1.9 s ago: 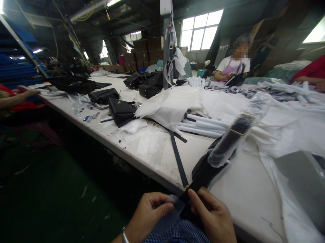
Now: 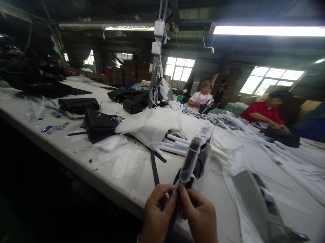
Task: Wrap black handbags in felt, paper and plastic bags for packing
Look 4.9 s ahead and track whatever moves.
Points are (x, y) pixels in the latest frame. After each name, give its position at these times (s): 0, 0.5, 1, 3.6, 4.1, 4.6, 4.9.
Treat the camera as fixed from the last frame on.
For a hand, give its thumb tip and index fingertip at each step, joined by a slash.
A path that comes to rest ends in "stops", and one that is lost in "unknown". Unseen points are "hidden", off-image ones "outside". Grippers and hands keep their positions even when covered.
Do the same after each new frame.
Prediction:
black handbag with wrapped handle: (192, 166) (193, 170) (193, 173) (194, 181) (197, 174) (195, 173) (197, 175)
clear plastic strap sleeve: (174, 209) (180, 198) (176, 206) (176, 201) (176, 202) (178, 201) (181, 207)
left hand: (177, 194)/(177, 191) (176, 204)/(183, 197) (168, 226)/(176, 217) (183, 203)/(175, 196) (183, 205)/(179, 199) (181, 205)/(180, 201) (183, 210)/(182, 216)
right hand: (180, 187)/(179, 204) (187, 191)/(178, 206) (184, 191)/(183, 213) outside (185, 201)/(183, 211) (188, 204)/(184, 209) (185, 204)/(181, 208)

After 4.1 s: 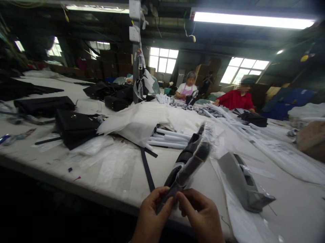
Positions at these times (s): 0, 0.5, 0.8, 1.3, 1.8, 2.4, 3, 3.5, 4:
black handbag with wrapped handle: (187, 164) (185, 164) (187, 166) (186, 167) (187, 164) (186, 164) (188, 168) (182, 172) (193, 166)
clear plastic strap sleeve: (169, 196) (171, 194) (174, 199) (178, 204) (172, 201) (166, 205) (175, 201) (171, 202) (175, 200)
left hand: (175, 197)/(172, 191) (173, 197)/(172, 193) (176, 202)/(175, 208) (181, 211)/(177, 220) (177, 203)/(172, 206) (172, 203)/(171, 206) (176, 205)/(176, 213) (175, 213)/(174, 223) (168, 195)/(169, 207)
right hand: (177, 193)/(177, 203) (180, 195)/(177, 200) (178, 196)/(174, 200) (170, 197)/(168, 195) (184, 212)/(173, 199) (176, 204)/(171, 208) (180, 197)/(176, 206) (209, 184)/(201, 182) (227, 107)/(208, 119)

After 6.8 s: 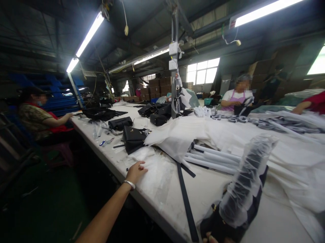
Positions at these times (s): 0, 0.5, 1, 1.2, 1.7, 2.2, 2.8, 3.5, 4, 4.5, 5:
black handbag with wrapped handle: hidden hidden (237, 204) (235, 204) (232, 206) (231, 204) (236, 206) (235, 202) (234, 201) (245, 202) (244, 206)
clear plastic strap sleeve: (150, 170) (156, 171) (174, 242) (175, 241) outside outside outside outside outside outside outside
left hand: (147, 165)/(146, 164) (153, 169)/(154, 168) (174, 220)/(176, 217) (175, 228)/(182, 238) (176, 242)/outside (173, 234)/(182, 239) outside outside outside (212, 231)/(213, 235) (219, 224)/(219, 222)

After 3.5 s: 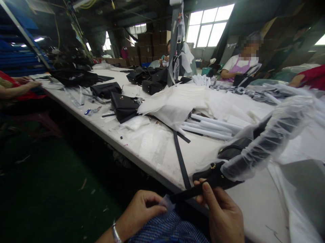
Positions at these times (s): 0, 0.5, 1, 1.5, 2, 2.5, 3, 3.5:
black handbag with wrapped handle: (234, 162) (234, 161) (246, 162) (242, 165) (237, 163) (234, 161) (237, 161) (236, 163)
clear plastic strap sleeve: (167, 206) (180, 203) (196, 195) (202, 197) (199, 195) (209, 186) (210, 186) (196, 197)
left hand: (168, 210)/(169, 209) (183, 204)/(185, 202) (210, 185)/(207, 186) (217, 180)/(214, 177) (210, 184)/(203, 182) (205, 189)/(213, 185) (207, 198)/(217, 192) (194, 189)/(196, 190)
right hand: (202, 184)/(197, 185) (201, 184)/(198, 193) (224, 191)/(206, 201) (221, 189)/(211, 188) (219, 182)/(214, 197) (215, 177)/(212, 195) (216, 182)/(212, 198) (218, 182)/(212, 197)

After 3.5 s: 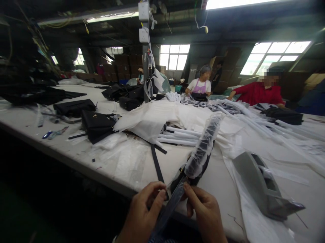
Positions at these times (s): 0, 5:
black handbag with wrapped handle: (196, 165) (202, 163)
clear plastic strap sleeve: (170, 206) (185, 199)
left hand: (165, 198)/(168, 199) (189, 202)/(186, 205)
right hand: (183, 186)/(182, 202) (194, 207)/(181, 195)

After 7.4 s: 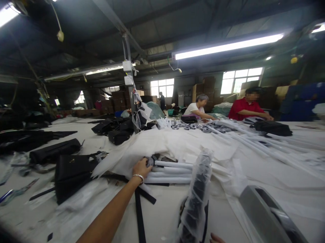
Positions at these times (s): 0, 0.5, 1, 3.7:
black handbag with wrapped handle: hidden (196, 234) outside (207, 213)
coiled strap in plastic wrap: (149, 163) (154, 163) hidden outside
left hand: (153, 162)/(151, 160) (139, 152)/(151, 157) (204, 234)/(199, 212) (220, 140)/(209, 141)

